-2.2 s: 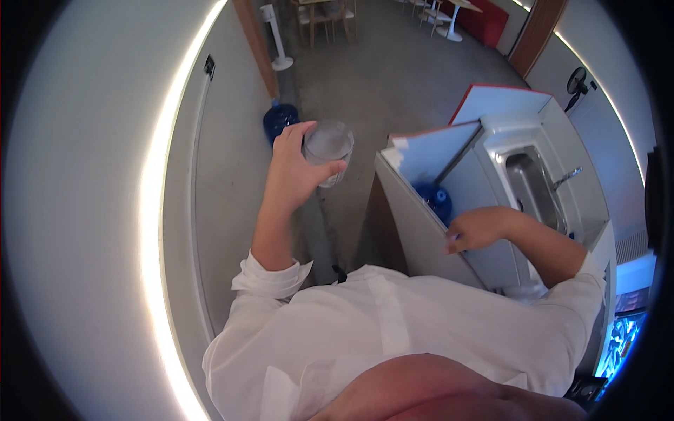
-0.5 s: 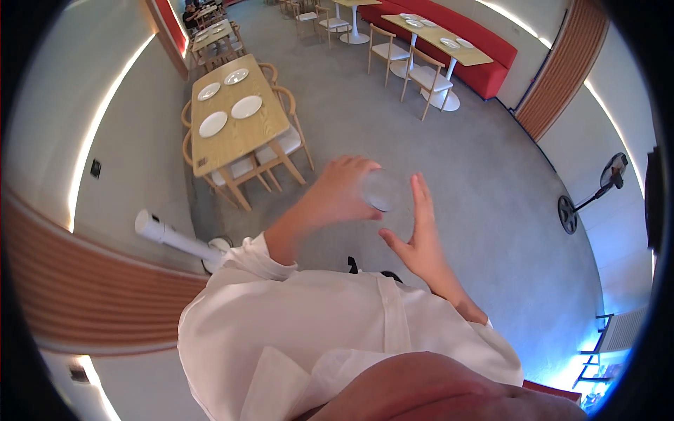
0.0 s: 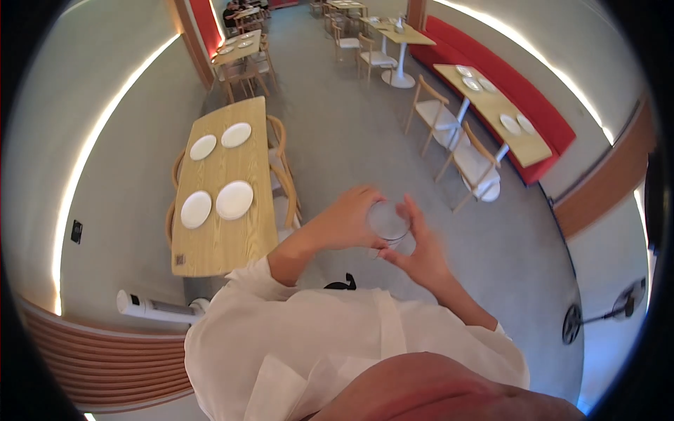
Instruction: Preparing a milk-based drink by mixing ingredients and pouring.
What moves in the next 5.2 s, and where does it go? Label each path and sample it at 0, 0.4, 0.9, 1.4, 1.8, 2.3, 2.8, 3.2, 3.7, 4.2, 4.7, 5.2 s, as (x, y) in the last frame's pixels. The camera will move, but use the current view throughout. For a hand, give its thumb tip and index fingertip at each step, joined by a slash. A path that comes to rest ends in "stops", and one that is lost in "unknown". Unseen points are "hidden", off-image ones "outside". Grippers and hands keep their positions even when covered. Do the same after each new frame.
clear plastic measuring cup: (388, 222) (352, 83) (345, 37) (314, 18) (313, 9) (297, 2) outside outside outside outside outside outside
left hand: (381, 242)/(383, 197) (350, 95)/(346, 80) (345, 43)/(340, 38) (315, 22)/(311, 18) (312, 6)/(310, 8) (298, 0)/(293, 0) outside outside outside outside outside outside
right hand: (381, 254)/(408, 197) (349, 99)/(360, 71) (343, 42)/(349, 29) (317, 22)/(316, 13) (340, 8)/(340, 7) (307, 4)/(307, 4) outside outside outside outside stops

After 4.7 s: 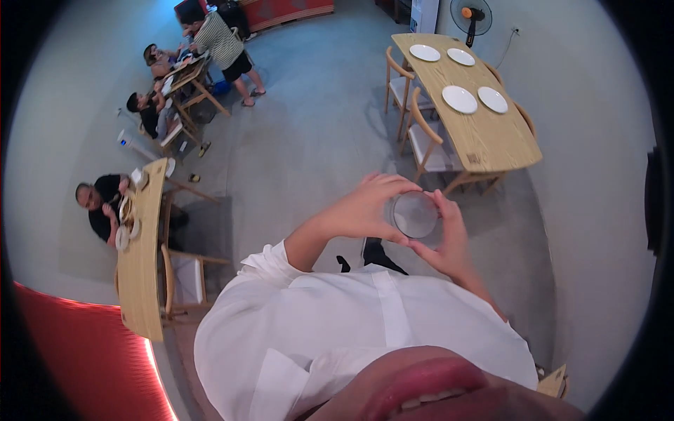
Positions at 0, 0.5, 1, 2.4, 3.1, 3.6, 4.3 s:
clear plastic measuring cup: (414, 216) (334, 30) outside outside outside outside outside
left hand: (404, 244)/(417, 192) (330, 37)/(336, 25) outside outside outside outside outside
right hand: (411, 244)/(438, 188) (343, 38)/(346, 16) outside outside outside outside outside

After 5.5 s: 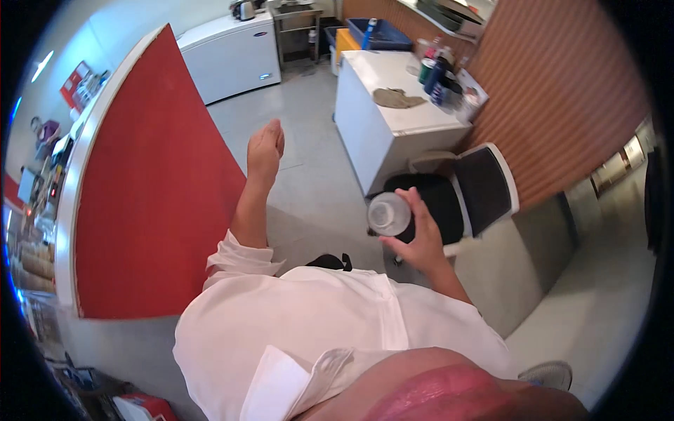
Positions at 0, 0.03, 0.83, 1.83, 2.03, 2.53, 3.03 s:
clear plastic measuring cup: (389, 215) (380, 206) (303, 55) (266, 14) (267, 13) (263, 16) (261, 14)
left hand: (281, 126)/(290, 141) (272, 121)/(283, 137) (275, 40)/(272, 50) (225, 14)/(225, 16) (228, 14)/(225, 17) (240, 19)/(237, 22) (235, 13)/(233, 15)
right hand: (385, 241)/(414, 191) (377, 229)/(398, 178) (306, 65)/(303, 40) (267, 15)/(273, 2) (266, 13)/(272, 2) (263, 16)/(268, 8) (262, 14)/(265, 5)

